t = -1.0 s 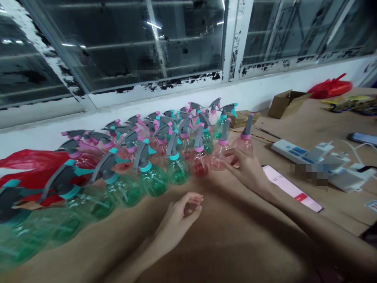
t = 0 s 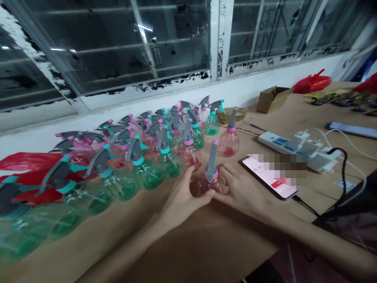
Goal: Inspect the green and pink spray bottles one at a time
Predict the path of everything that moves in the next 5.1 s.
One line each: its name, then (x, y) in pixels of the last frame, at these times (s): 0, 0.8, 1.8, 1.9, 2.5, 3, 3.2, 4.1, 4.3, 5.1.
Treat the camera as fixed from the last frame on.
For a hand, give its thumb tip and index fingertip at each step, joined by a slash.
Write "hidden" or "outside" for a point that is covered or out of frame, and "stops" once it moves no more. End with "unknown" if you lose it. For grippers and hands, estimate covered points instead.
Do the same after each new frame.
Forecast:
pink spray bottle with grey trigger: (211, 177) (142, 215) (139, 212) (139, 211) (135, 209) (137, 208) (138, 208) (138, 208) (138, 208) (135, 211)
left hand: (212, 192)/(200, 166) (151, 199)/(155, 177) (153, 206)/(163, 186) (153, 205)/(164, 187) (146, 199)/(153, 194) (150, 200)/(154, 201) (149, 200)/(155, 200) (150, 199)/(156, 200) (149, 199)/(157, 200) (149, 201)/(157, 193)
right hand: (207, 190)/(212, 177) (140, 261)/(146, 204) (182, 224)/(172, 196) stops

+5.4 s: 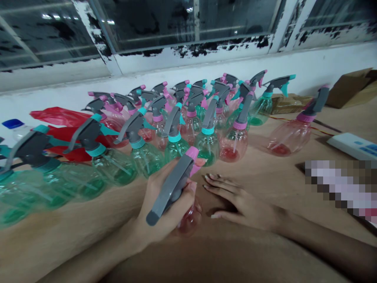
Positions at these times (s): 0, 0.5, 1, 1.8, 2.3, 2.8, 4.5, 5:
left hand: (192, 183)/(200, 184) (192, 185)/(199, 187) (192, 184)/(199, 188) (191, 185)/(198, 188) (187, 191)/(195, 189) (190, 184)/(200, 164) (190, 183)/(198, 184) (188, 180)/(198, 178)

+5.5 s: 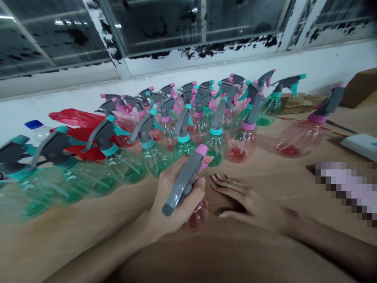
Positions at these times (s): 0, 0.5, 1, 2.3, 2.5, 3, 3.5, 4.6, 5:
pink spray bottle with grey trigger: (192, 189) (192, 188) (191, 188) (192, 190) (191, 190) (191, 190) (270, 170) (276, 127) (276, 127)
left hand: (199, 179)/(207, 181) (199, 179)/(207, 182) (198, 178)/(205, 182) (200, 180)/(208, 179) (200, 179)/(207, 181) (200, 180)/(207, 183) (286, 156)/(289, 142) (261, 193)/(265, 178) (283, 174)/(286, 165)

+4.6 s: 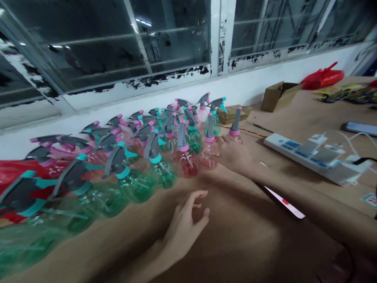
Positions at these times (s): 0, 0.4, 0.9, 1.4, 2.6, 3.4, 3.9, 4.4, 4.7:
pink spray bottle with grey trigger: (234, 137) (234, 137) (236, 138) (194, 198) (103, 260) (98, 263) (105, 253) stops
left hand: (204, 212)/(207, 196) (216, 190)/(218, 181) (233, 190)/(237, 182) (208, 209)/(193, 165) (116, 243)/(125, 215) (108, 254)/(122, 242) (117, 244)/(125, 233) stops
right hand: (208, 153)/(212, 141) (236, 143)/(242, 139) (231, 148)/(237, 136) (190, 239)/(194, 197) (177, 269)/(164, 213) unknown

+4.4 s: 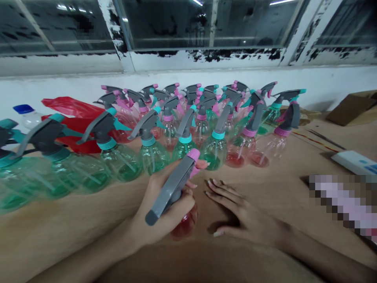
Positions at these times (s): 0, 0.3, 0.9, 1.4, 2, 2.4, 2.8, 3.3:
left hand: (188, 194)/(199, 188) (188, 197)/(198, 189) (189, 195)/(199, 189) (190, 194)/(199, 189) (188, 190)/(204, 168) (187, 191)/(199, 185) stops

